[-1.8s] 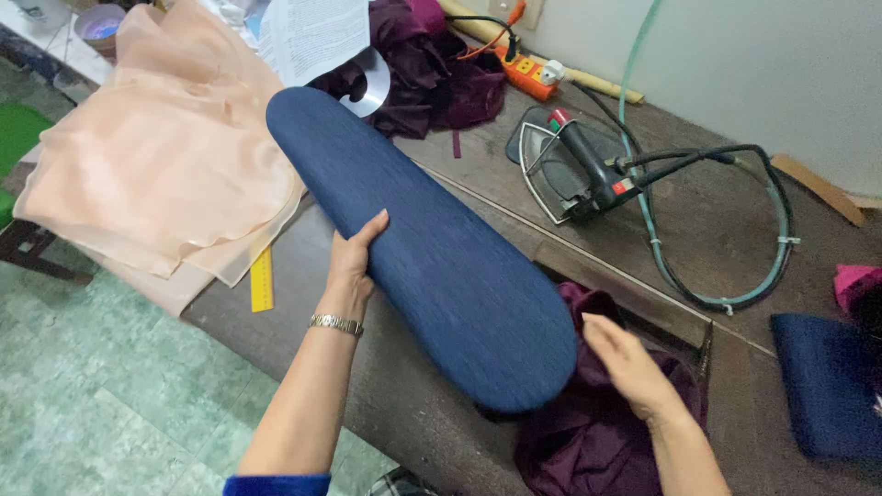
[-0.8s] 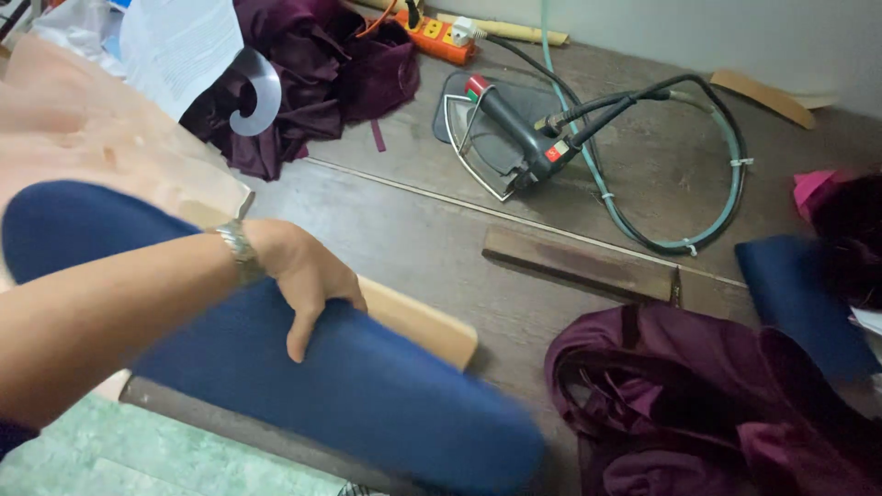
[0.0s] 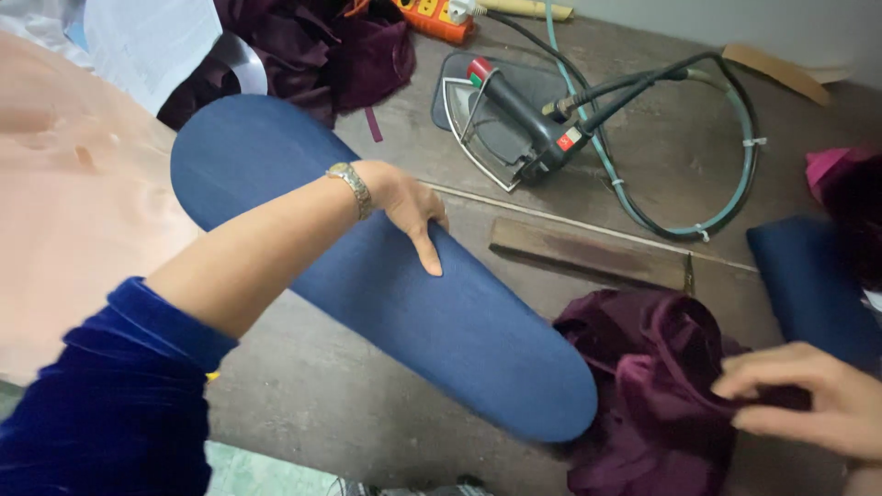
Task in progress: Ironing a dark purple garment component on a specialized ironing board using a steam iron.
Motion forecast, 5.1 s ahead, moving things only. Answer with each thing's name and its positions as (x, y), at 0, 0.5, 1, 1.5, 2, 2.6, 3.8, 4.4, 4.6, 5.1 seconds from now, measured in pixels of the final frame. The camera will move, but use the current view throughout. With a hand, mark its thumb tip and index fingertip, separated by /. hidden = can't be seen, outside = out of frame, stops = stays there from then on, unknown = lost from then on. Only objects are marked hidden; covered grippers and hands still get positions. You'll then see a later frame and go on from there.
blue padded sleeve ironing board: (372, 269) (366, 255) (326, 236) stops
dark purple garment piece: (655, 400) (653, 436) (639, 468) outside (593, 476) (579, 450) (586, 405) (578, 408) (583, 408) (592, 403)
steam iron with black handle: (509, 127) (509, 127) (509, 127) (509, 127) (509, 127) (509, 127) (509, 127) (509, 127) (515, 119) (530, 122)
left hand: (436, 276)/(436, 251) (402, 330)/(359, 309) (337, 314)/(255, 303) outside (418, 458)/(421, 455) (383, 398)/(370, 437) (504, 434)/(501, 419) (392, 389)/(362, 365) (388, 388)/(375, 386) (406, 391)/(393, 385)
right hand: (735, 425)/(717, 406) (555, 385)/(571, 366) (534, 396)/(536, 381) outside (524, 379)/(526, 400) (468, 340)/(504, 350) (483, 284)/(488, 301) (526, 124)/(528, 110) (517, 114)/(529, 109) (509, 80)/(539, 98)

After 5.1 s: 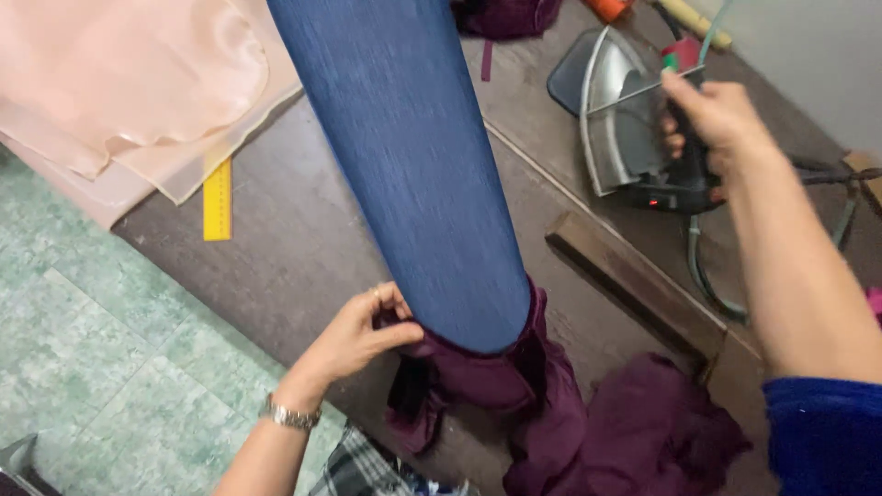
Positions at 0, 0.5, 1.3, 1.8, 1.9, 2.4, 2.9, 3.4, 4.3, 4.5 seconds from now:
dark purple garment piece: (565, 420) (553, 418) (552, 420) (552, 420) (552, 420) (552, 420) (557, 406) (559, 408) (559, 389) (562, 393)
steam iron with black handle: (650, 127) (665, 348) (545, 394) (644, 320) (663, 274) (622, 117) (614, 125) stops
left hand: (422, 330)/(410, 319) (410, 314)/(381, 303) (295, 272)/(294, 285) (307, 316)/(302, 330) (303, 319)/(301, 332) (294, 334)/(296, 346) (394, 364)/(382, 354) (439, 393)/(431, 392) (405, 347)/(409, 339) (452, 396)/(449, 380)
right hand: (661, 71)/(678, 104) (702, 342)/(696, 338) (517, 451)/(565, 406) (641, 278)/(686, 313) (651, 212)/(704, 255) (611, 72)/(634, 92) (644, 168)/(640, 168) (532, 351)/(535, 356) (558, 281)/(561, 279) (555, 284)/(558, 278)

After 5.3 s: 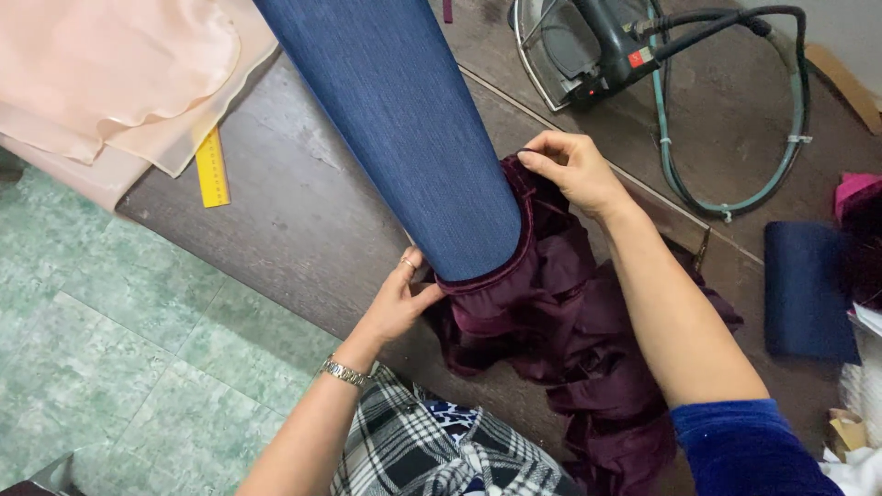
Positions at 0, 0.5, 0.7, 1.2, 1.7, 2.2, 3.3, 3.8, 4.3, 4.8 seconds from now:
dark purple garment piece: (568, 324) (570, 324) (570, 325) (572, 325) (571, 318) (570, 272) (557, 337) (538, 364) stops
steam iron with black handle: (579, 47) (579, 47) (579, 47) (579, 47) (579, 47) (581, 33) (612, 249) (523, 274) (606, 252) (625, 82)
left hand: (451, 285)/(446, 247) (417, 261)/(414, 250) (408, 268)/(413, 257) (433, 265)/(430, 258) (435, 257)/(430, 246) (443, 253)/(428, 245) (426, 276)/(417, 265) (370, 216)/(379, 215) (320, 235)/(326, 234) (340, 245)/(345, 247)
right hand: (517, 160)/(517, 155) (511, 164)/(509, 156) (527, 165)/(525, 151) (524, 196)/(518, 181) (526, 189)/(523, 181) (597, 16)/(611, 2) (632, 284)/(654, 247) (492, 329)/(560, 280) (604, 256)/(615, 231) (612, 21)/(650, 62)

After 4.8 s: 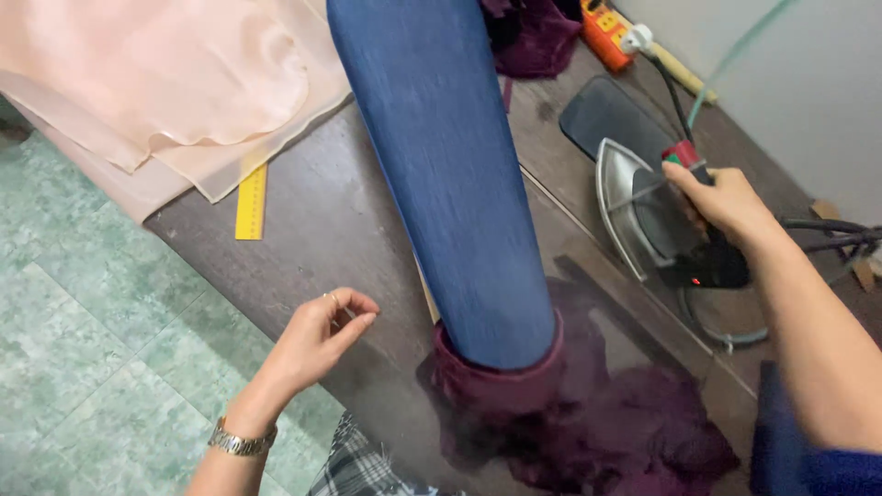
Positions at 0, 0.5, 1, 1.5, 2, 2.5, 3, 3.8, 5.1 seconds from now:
dark purple garment piece: (579, 406) (579, 406) (578, 455) (590, 474) (590, 478) outside (612, 492) (617, 417) outside
steam iron with black handle: (667, 218) (626, 162) (637, 181) (637, 181) (637, 181) (637, 181) (637, 181) (643, 185) (511, 378)
left hand: (371, 317)/(375, 318) (393, 326)/(395, 324) (441, 388)/(442, 369) (514, 460)/(522, 439) (470, 380)/(473, 373) (454, 383)/(440, 388) (449, 330)/(430, 331) (471, 344)/(449, 340) (289, 240)/(285, 241)
right hand: (664, 163)/(694, 209) (641, 130)/(663, 116) (562, 317)/(554, 310) (561, 272)/(551, 256) (568, 296)/(541, 309) (569, 307)/(579, 335) (573, 271)/(567, 276) (642, 138)/(659, 167) (453, 404)/(521, 373)

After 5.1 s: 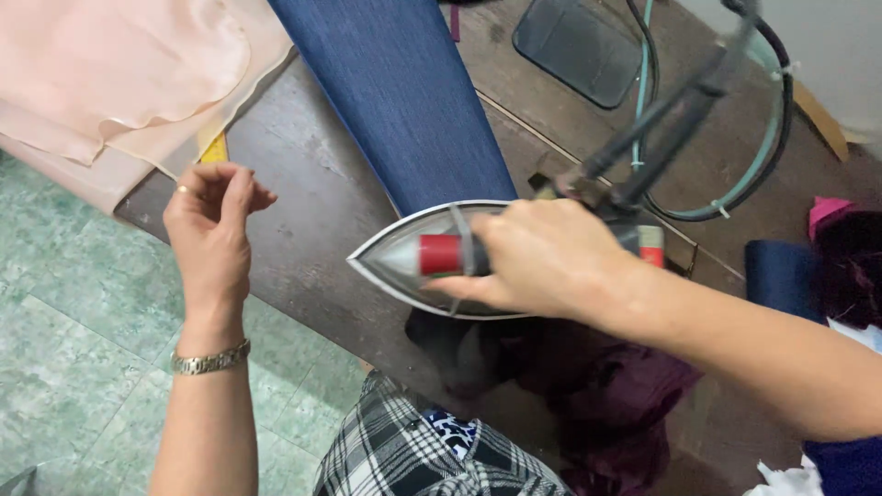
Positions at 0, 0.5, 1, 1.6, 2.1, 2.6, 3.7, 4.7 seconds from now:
dark purple garment piece: (572, 372) (572, 372) (572, 372) (572, 372) (595, 413) (593, 368) (605, 357) (580, 333)
steam iron with black handle: (482, 259) (619, 240) (607, 78) (595, 77) stops
left hand: (244, 171)/(241, 173) (323, 218)/(321, 222) (356, 235)/(357, 240) (447, 336)/(406, 274) (497, 355)/(486, 345) (602, 388)/(596, 374) (426, 339)/(428, 344) (441, 263)/(433, 274)
right hand: (429, 287)/(492, 255) (616, 207)/(659, 234) (593, 29)/(612, 57) (552, 174)/(537, 155) (497, 325)/(491, 259) (551, 262)/(533, 253) (561, 270)/(544, 230) (535, 220)/(550, 228)

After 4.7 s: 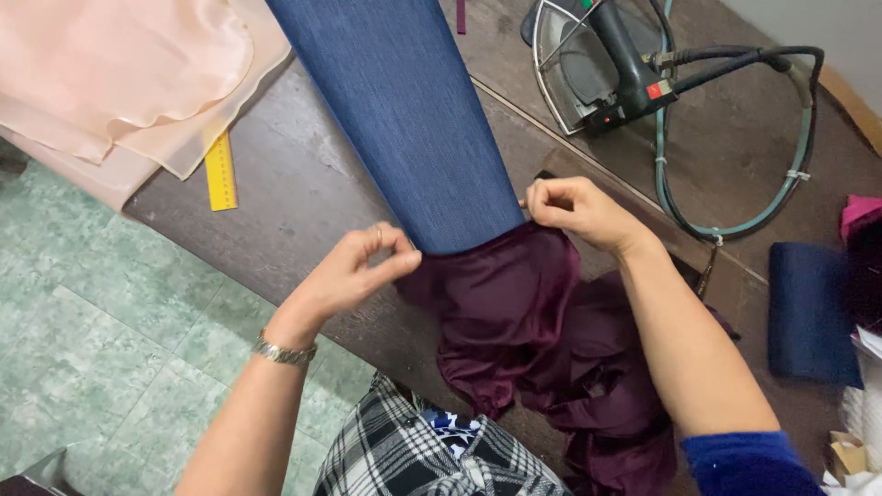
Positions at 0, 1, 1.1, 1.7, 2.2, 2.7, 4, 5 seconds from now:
dark purple garment piece: (558, 338) (566, 290) (566, 290) (546, 332) (538, 352) (538, 352) (538, 352) (553, 361)
steam iron with black handle: (599, 69) (595, 59) (594, 58) (621, 222) (441, 264) (522, 248) (587, 58) (587, 58)
left hand: (421, 260)/(414, 271) (555, 308)/(547, 234) (552, 313)/(550, 243) (387, 239)/(397, 231) (248, 200)/(230, 169) (173, 298)/(176, 285) (386, 313)/(388, 282) (400, 309)/(412, 302)
right hand: (523, 216)/(541, 225) (578, 11)/(588, 35) (579, 7)/(596, 28) (624, 204)/(616, 186) (373, 327)/(435, 280) (499, 259)/(529, 243) (564, 221)/(564, 240) (558, 210)/(557, 215)

